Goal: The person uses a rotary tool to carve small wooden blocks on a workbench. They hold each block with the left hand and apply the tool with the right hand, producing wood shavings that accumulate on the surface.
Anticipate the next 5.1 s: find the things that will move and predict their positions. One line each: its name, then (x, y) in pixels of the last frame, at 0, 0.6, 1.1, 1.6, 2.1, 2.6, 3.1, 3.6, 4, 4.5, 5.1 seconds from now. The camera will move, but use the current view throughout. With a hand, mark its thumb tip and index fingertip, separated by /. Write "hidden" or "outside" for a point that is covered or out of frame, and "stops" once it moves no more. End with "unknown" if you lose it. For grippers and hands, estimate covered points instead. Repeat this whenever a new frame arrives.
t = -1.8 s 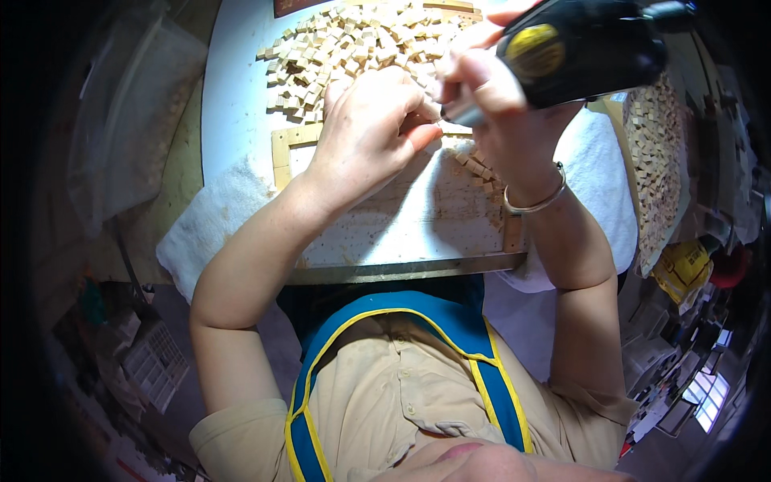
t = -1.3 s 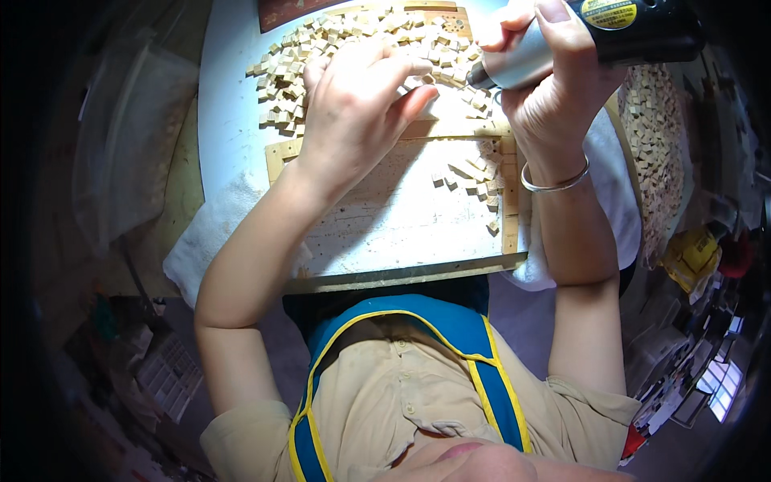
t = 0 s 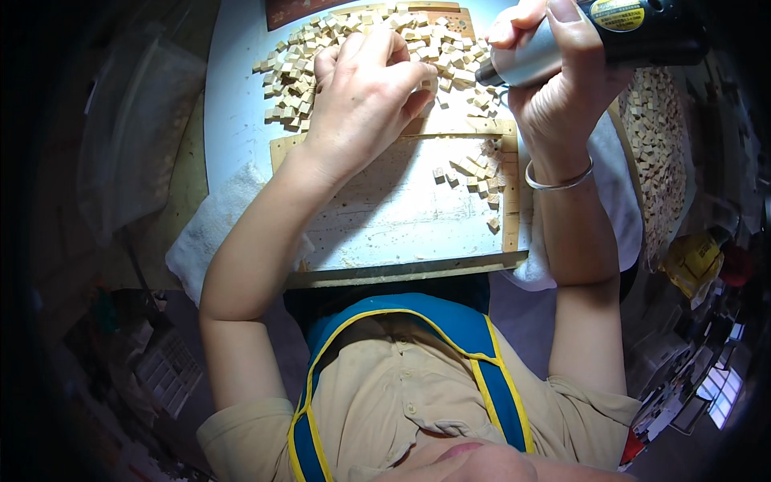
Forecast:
black and silver rotary tool: (595, 36) (591, 35) (564, 48) (548, 52) (544, 52) (533, 50) (517, 54) (612, 42) (607, 38) (587, 40) (546, 51)
small wooden block: hidden (427, 96) (433, 125) (433, 122) (432, 123) (433, 122) hidden hidden hidden hidden hidden
small wooden block: hidden hidden hidden hidden hidden hidden hidden hidden (448, 108) (433, 123) (433, 126)
left hand: (421, 98)/(427, 79) (423, 108)/(415, 90) (428, 142)/(424, 122) (432, 143)/(424, 124) (431, 142)/(422, 125) (431, 142)/(419, 123) (430, 140)/(417, 121) (426, 121)/(419, 97) (426, 110)/(440, 102) (423, 133)/(424, 123) (429, 142)/(419, 125)
right hand: (566, 18)/outside (534, 6)/outside (457, 78)/(498, 16) (448, 111)/(467, 34) (451, 109)/(461, 35) (422, 106)/(453, 33) (415, 96)/(430, 44) (578, 18)/outside (548, 3)/outside (514, 21)/outside (433, 94)/(476, 25)

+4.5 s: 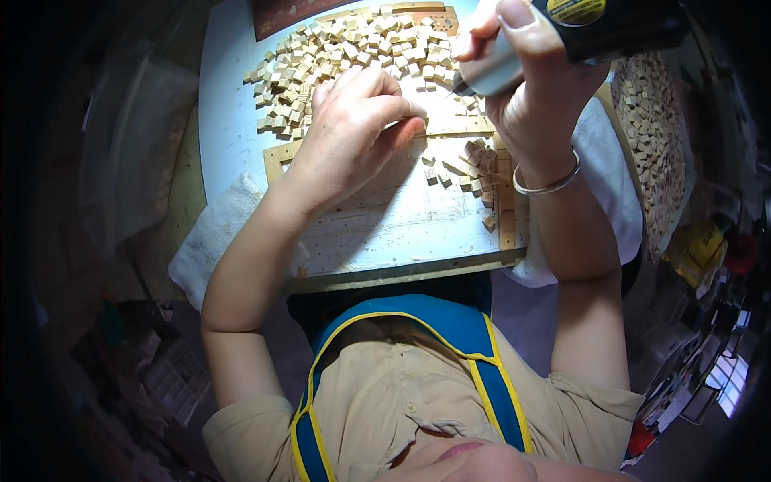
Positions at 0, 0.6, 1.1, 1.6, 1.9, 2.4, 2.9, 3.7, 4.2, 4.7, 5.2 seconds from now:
black and silver rotary tool: (571, 30) (530, 44) (523, 44) (518, 42) (504, 42) (568, 42) (591, 31) (570, 27) (563, 28) (534, 45) (527, 46)
small wooden block: hidden hidden hidden hidden hidden hidden (386, 98) (424, 129) stops
left hand: (414, 135)/(414, 124) (420, 143)/(409, 127) (420, 142)/(409, 129) (418, 142)/(408, 129) (419, 141)/(403, 129) (427, 144)/(414, 132) (382, 107)/(384, 95) (422, 136)/(416, 122) (414, 144)/(404, 124) (421, 144)/(406, 125) (421, 144)/(405, 128)
right hand: (495, 15)/outside (418, 95)/(458, 22) (406, 86)/(461, 24) (407, 90)/(453, 24) (396, 83)/(441, 14) (464, 68)/(508, 5) (550, 14)/outside (497, 14)/outside (477, 37)/outside (422, 87)/(462, 22) (416, 95)/(456, 30)

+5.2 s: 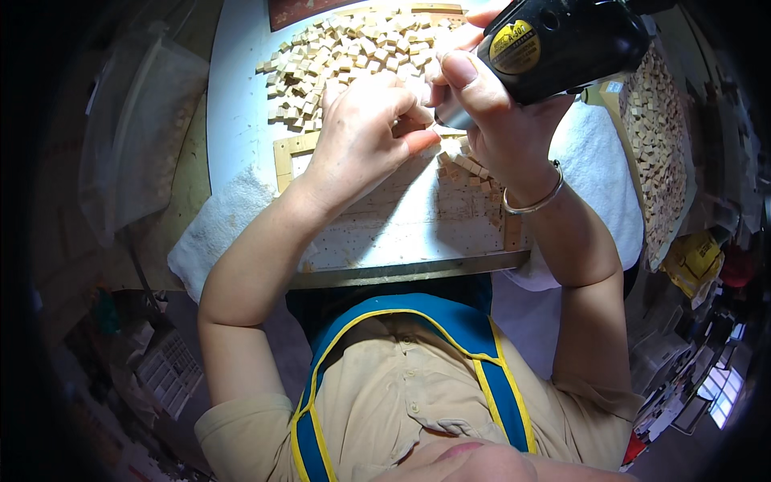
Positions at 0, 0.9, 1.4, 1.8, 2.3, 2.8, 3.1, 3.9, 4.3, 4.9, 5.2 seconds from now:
black and silver rotary tool: (545, 54) (533, 53) (525, 51) (518, 52) (559, 56) (631, 47) (620, 44) (557, 46) (541, 48) (537, 51) (530, 48)
small wooden block: hidden hidden hidden hidden hidden hidden (428, 90) (434, 126) stops
left hand: (432, 144)/(417, 127) (432, 143)/(416, 130) (433, 144)/(416, 129) (433, 143)/(414, 127) (436, 145)/(417, 128) (439, 106)/(426, 92) (433, 101)/(425, 89) (431, 146)/(421, 128) (435, 142)/(418, 132) stops
right hand: (434, 94)/(476, 34) (437, 71)/(464, 24) (431, 73)/(457, 27) (423, 78)/(448, 31) (461, 69)/(492, 18) (614, 20)/outside (583, 18)/outside (447, 79)/(491, 25) (450, 61)/(472, 20) (426, 87)/(483, 25) (434, 73)/(464, 24)

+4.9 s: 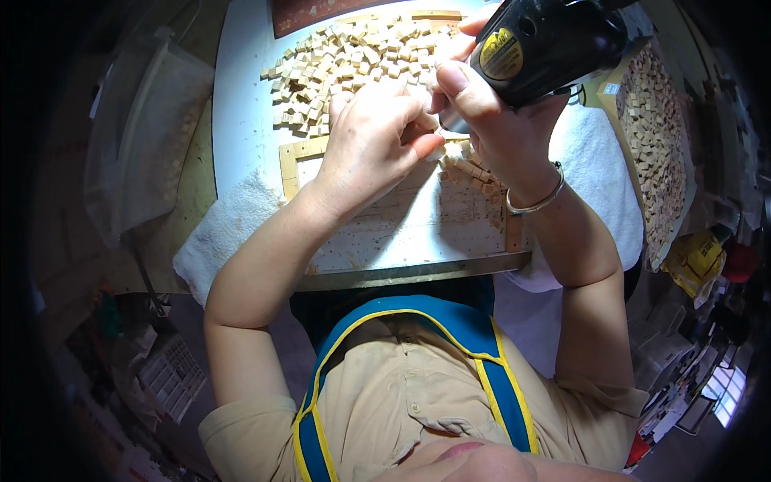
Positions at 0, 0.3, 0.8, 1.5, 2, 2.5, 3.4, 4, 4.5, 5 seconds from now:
black and silver rotary tool: (534, 55) (527, 53) (505, 56) (595, 36) (576, 36) (567, 37) (548, 60) (543, 59) (537, 58) (519, 58)
small wooden block: hidden hidden hidden hidden (400, 104) (443, 133) (437, 130) (436, 129) (438, 128) hidden
left hand: (437, 146)/(421, 136) (436, 148)/(418, 136) (434, 145)/(416, 134) (393, 106)/(390, 92) (395, 116)/(390, 106) (440, 148)/(435, 136) (438, 147)/(428, 128) (437, 147)/(422, 132) (438, 145)/(422, 130) (437, 142)/(419, 125)
right hand: (427, 93)/(481, 31) (435, 79)/(463, 30) (424, 85)/(447, 38) (547, 14)/outside (502, 32)/(520, 10) (480, 46)/(501, 18) (440, 96)/(486, 36) (450, 72)/(475, 28) (438, 77)/(465, 29) (424, 85)/(453, 36)

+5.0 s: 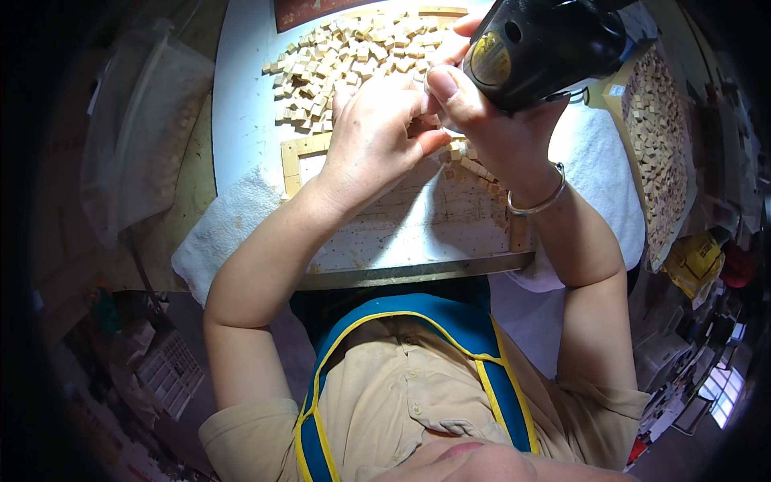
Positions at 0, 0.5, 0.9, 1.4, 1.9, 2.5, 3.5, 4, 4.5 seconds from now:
black and silver rotary tool: (530, 58) (598, 59) (586, 46) (579, 45) (575, 44) (570, 44) (557, 56) (571, 55) (552, 60)
small wooden block: hidden hidden (382, 85) (408, 106) (409, 105) (408, 102) (440, 127) stops
left hand: (442, 140)/(424, 123) (445, 152)/(432, 135) (385, 98)/(384, 81) (401, 111)/(402, 105) (402, 113)/(399, 101) (405, 114)/(395, 102) (435, 145)/(426, 120) (439, 144)/(425, 124) (441, 143)/(425, 127)
right hand: (432, 82)/(464, 34) (515, 64)/(555, 18) (505, 37)/(547, 3) (493, 46)/(521, 15) (487, 47)/(519, 15) (473, 61)/(521, 23) (458, 81)/(505, 22) (467, 90)/(508, 27) (469, 98)/(479, 43)

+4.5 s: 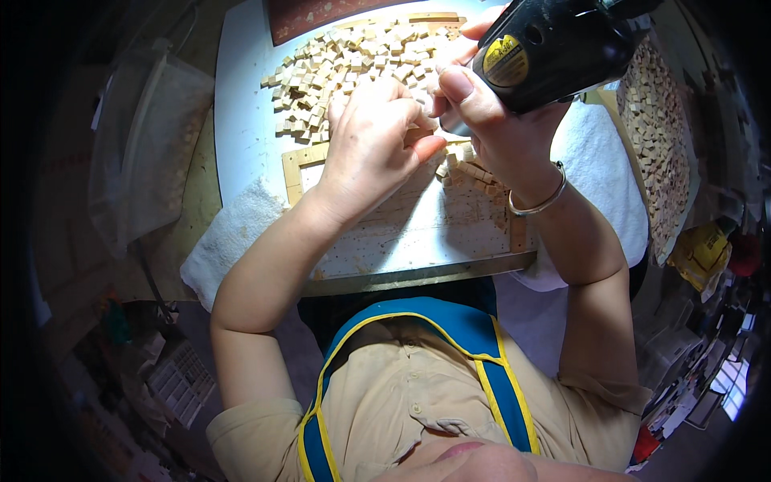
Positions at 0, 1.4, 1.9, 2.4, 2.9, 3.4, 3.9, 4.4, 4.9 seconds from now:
black and silver rotary tool: (540, 59) (504, 62) (495, 67) (604, 40) (583, 36) (550, 50) (524, 64) (599, 46) (582, 49)
small wooden block: hidden hidden hidden (351, 67) (384, 111) (432, 134) (437, 134) hidden hidden
left hand: (439, 147)/(421, 133) (430, 145)/(419, 121) (429, 145)/(419, 123) (355, 83)/(349, 72) (381, 118)/(381, 106) (429, 150)/(422, 136) (430, 149)/(415, 134) (452, 145)/(449, 119) (430, 145)/(430, 139)
right hand: (460, 102)/(468, 47) (412, 99)/(439, 44) (412, 104)/(439, 45) (561, 19)/outside (512, 32)/(538, 5) (450, 79)/(498, 21) (436, 80)/(457, 32) (522, 33)/outside (495, 53)/(534, 7)

